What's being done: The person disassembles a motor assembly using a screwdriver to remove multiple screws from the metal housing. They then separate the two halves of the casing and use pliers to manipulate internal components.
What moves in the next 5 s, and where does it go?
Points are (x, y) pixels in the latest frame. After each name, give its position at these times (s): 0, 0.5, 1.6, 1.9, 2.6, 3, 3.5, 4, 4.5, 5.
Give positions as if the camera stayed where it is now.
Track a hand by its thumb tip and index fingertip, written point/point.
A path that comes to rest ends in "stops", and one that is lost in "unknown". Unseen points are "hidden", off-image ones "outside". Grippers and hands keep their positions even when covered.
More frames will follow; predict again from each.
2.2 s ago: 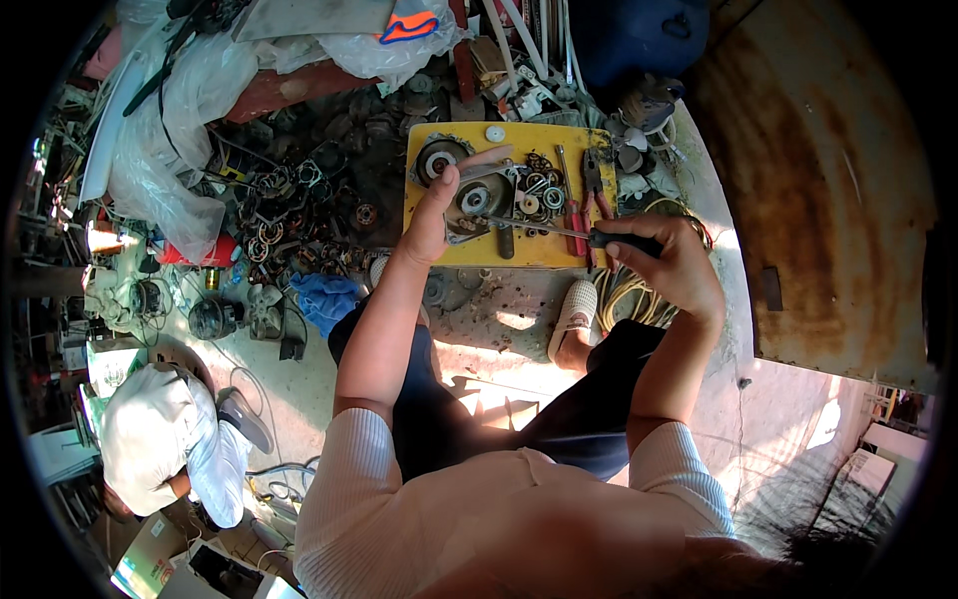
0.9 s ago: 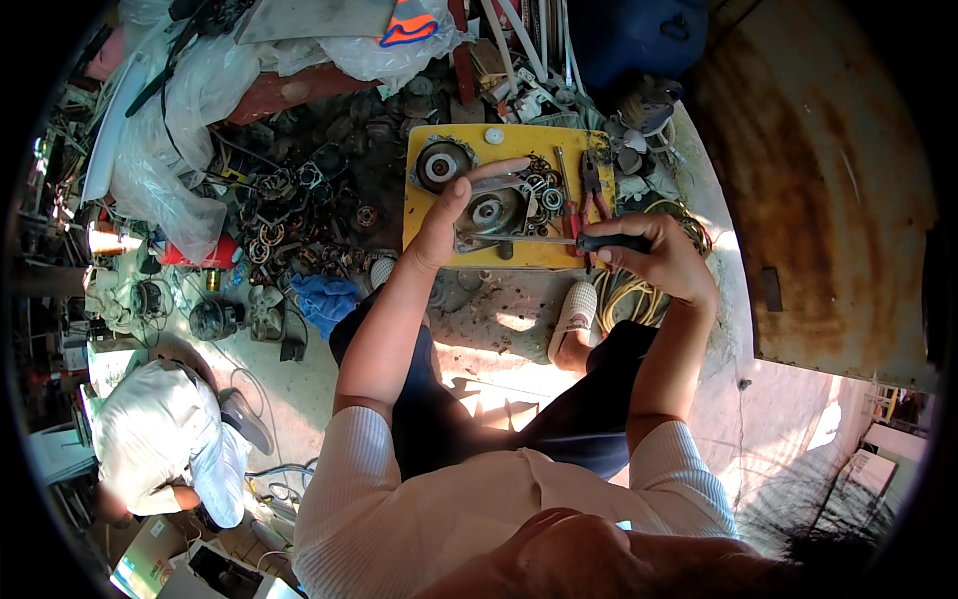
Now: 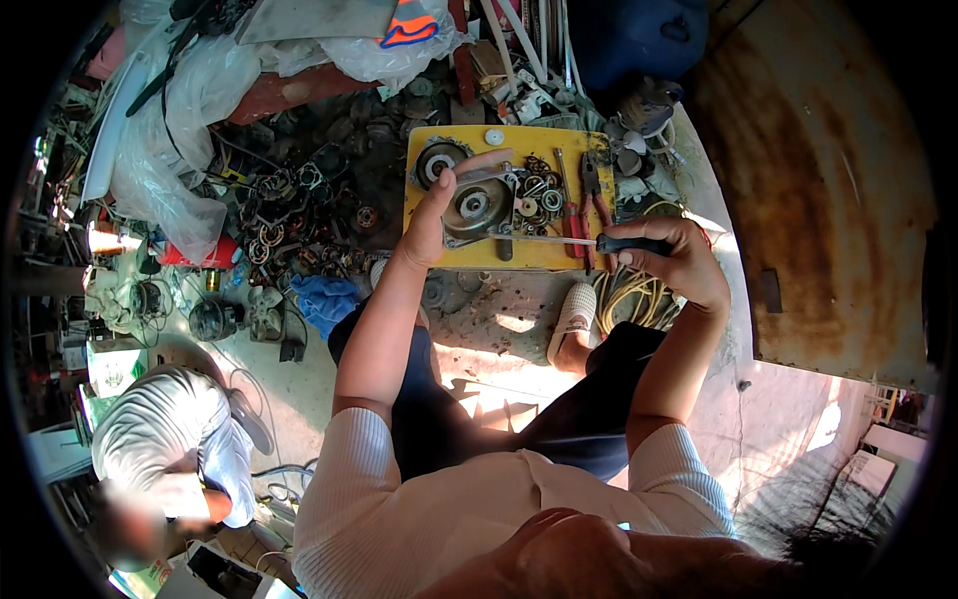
metal motor housing half: (476, 204) (480, 191) (445, 185) (382, 177) (434, 241) (427, 239) (424, 229) (407, 256) hidden hidden
dark-handled screwdriver: (597, 243) (594, 217) (583, 180) (595, 168) (538, 167) (541, 167) (548, 170) (554, 166) (596, 167) (611, 142)
left hand: (444, 162)/(507, 156) (447, 145)/(492, 142) (410, 150)/(437, 141) (339, 149)/(379, 146) (437, 214)/(443, 209) (401, 180)/(394, 173) (432, 254)/(394, 196) (408, 281)/(385, 236) (379, 200)/(360, 189) (461, 198)/(409, 150)
right hand: (618, 257)/(607, 230) (615, 229)/(609, 198) (567, 203)/(582, 202) (582, 185)/(596, 188) (545, 190)/(553, 190) (545, 187)/(550, 184) (555, 181)/(560, 179) (562, 179)/(567, 180) (572, 172)/(575, 172) (587, 156)/(591, 154)

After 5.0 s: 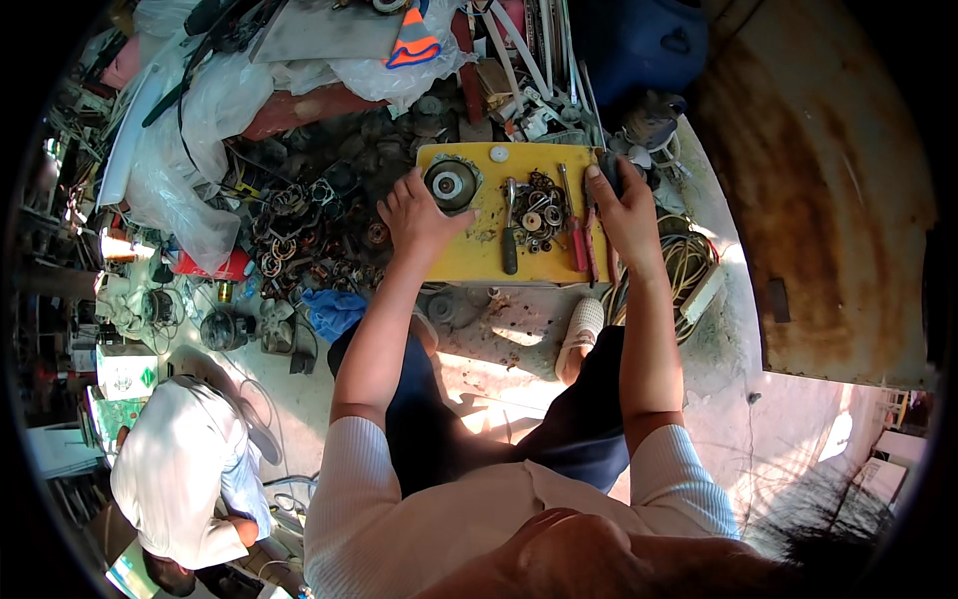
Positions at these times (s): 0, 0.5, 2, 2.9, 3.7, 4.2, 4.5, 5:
metal motor housing half: (449, 184) (435, 170) (492, 210) (475, 225) (501, 354) (495, 369) (497, 376) (460, 318)
dark-handled screwdriver: (605, 153) (510, 183) (475, 210) stops
motor rotor with shaft: (446, 184) (428, 174) (513, 206) (498, 235) (522, 354) (516, 375) (515, 390) (551, 325)
left hand: (468, 213)/(417, 166) (457, 189)/(423, 171) (509, 256)/(467, 156) (508, 278)/(486, 188) (511, 389)/(531, 322) (507, 407)/(522, 346) (504, 411)/(517, 362) (482, 363)/(474, 296)
right hand: (588, 169)/(592, 167) (511, 210)/(515, 184) (504, 233)/(520, 186) (501, 268)/(496, 214) (509, 371)/(510, 356) (504, 390)/(507, 379) (509, 399)/(522, 377) (535, 342)/(536, 322)

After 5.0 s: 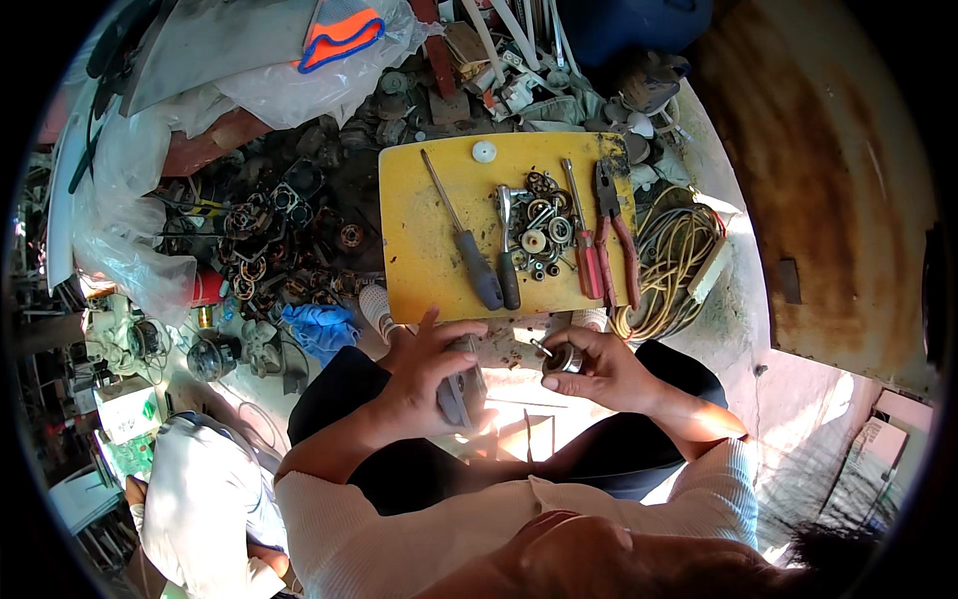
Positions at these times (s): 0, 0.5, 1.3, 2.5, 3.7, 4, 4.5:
metal motor housing half: (460, 383) (385, 264) (316, 212) (313, 204) (318, 191) stops
motor rotor with shaft: (563, 359) (563, 252) outside outside outside outside hidden
gray metal sheet: (217, 45) (217, 45) (217, 45) (217, 45) (199, 13) (194, 14) (191, 13)
left hand: (489, 416)/(474, 358) (446, 279)/(346, 225) (361, 200)/(287, 183) (354, 198)/(292, 174) (346, 189)/(303, 164) stops
right hand: (547, 388)/(546, 357) (545, 269)/(558, 208) outside outside (321, 59)/outside (338, 44)/outside outside

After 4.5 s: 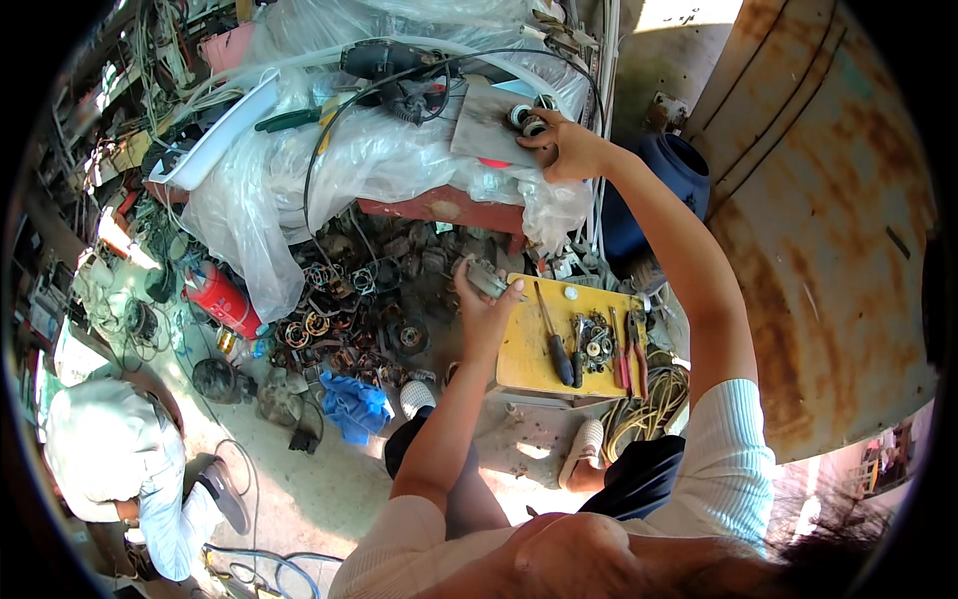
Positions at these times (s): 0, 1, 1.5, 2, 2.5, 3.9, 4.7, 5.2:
metal motor housing half: (486, 280) (479, 276) (477, 273) (468, 272) (470, 273) (546, 307) (533, 307) (525, 303)
dark-handled screwdriver: (552, 335) (552, 335) (552, 335) (552, 335) (552, 335) (596, 358) (578, 361) (585, 354)
motor rotor with shaft: (534, 127) (529, 123) (475, 97) (514, 103) (514, 103) hidden hidden hidden
motor rotor with shaft: (519, 115) (512, 103) (506, 95) (500, 85) hidden hidden hidden hidden
small metal retaining ring: hidden hidden hidden hidden hidden (543, 306) (528, 306) (522, 301)
left hand: (517, 282)/(473, 258) (507, 279)/(464, 256) (507, 276)/(465, 257) (497, 270)/(455, 251) (490, 271)/(450, 254) (519, 276)/(555, 277) (524, 285)/(536, 278) (495, 272)/(537, 271)
right hand: (550, 175)/(521, 143) (530, 141)/(512, 108) (480, 95)/(468, 72) (520, 84)/(501, 60) (577, 327)/(581, 323) (605, 373)/(591, 357) (582, 375)/(571, 356) (592, 370)/(579, 348)

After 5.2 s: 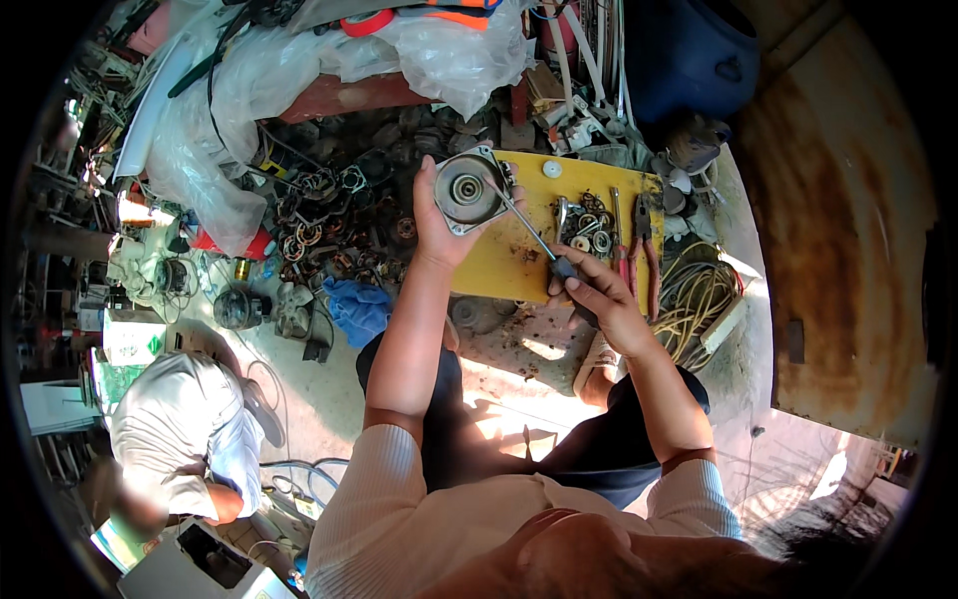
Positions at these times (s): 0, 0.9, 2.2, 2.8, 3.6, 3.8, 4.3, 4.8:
dark-handled screwdriver: (554, 259) (550, 273) (529, 266) (521, 266) (537, 278) (538, 277) (533, 281) (524, 273)
left hand: (419, 158)/(489, 147) (424, 163)/(497, 157) (439, 161)/(484, 147) (434, 164)/(475, 157) (422, 167)/(482, 143) (431, 166)/(487, 146) (466, 173)/(502, 159) (451, 165)/(494, 163)
right hand: (567, 281)/(556, 247) (571, 289)/(548, 260) (540, 294)/(532, 256) (529, 290)/(524, 251) (554, 298)/(528, 261) (553, 298)/(529, 259) (543, 291)/(525, 260) (521, 293)/(518, 252)

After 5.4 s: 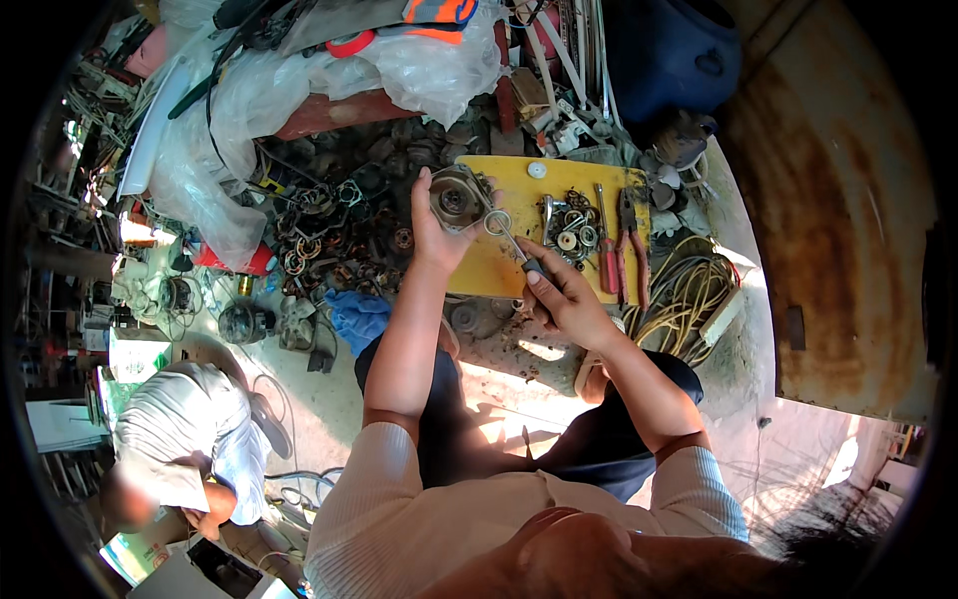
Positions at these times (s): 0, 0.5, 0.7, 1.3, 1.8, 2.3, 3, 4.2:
metal motor housing half: (457, 198) (501, 219) (520, 221) (512, 200) (494, 202) (508, 210) (515, 212) (553, 236)
dark-handled screwdriver: (527, 262) (550, 271) (545, 296) (536, 321) (568, 266) (560, 274) (560, 274) (628, 274)
small metal retaining ring: (497, 223) (577, 233) (577, 233) (577, 233) (577, 233) (577, 233) (577, 233) hidden
left hand: (421, 171)/(471, 170) (464, 178)/(525, 186) (494, 173)/(552, 191) (474, 159)/(537, 171) (455, 169)/(504, 169) (482, 182)/(524, 166) (497, 192)/(534, 172) (538, 189)/(573, 204)
right hand: (531, 276)/(518, 246) (552, 278)/(539, 270) (540, 305)/(527, 294) (533, 338)/(513, 325) (568, 276)/(562, 240) (564, 286)/(548, 253) (563, 288)/(550, 255) (630, 283)/(618, 250)

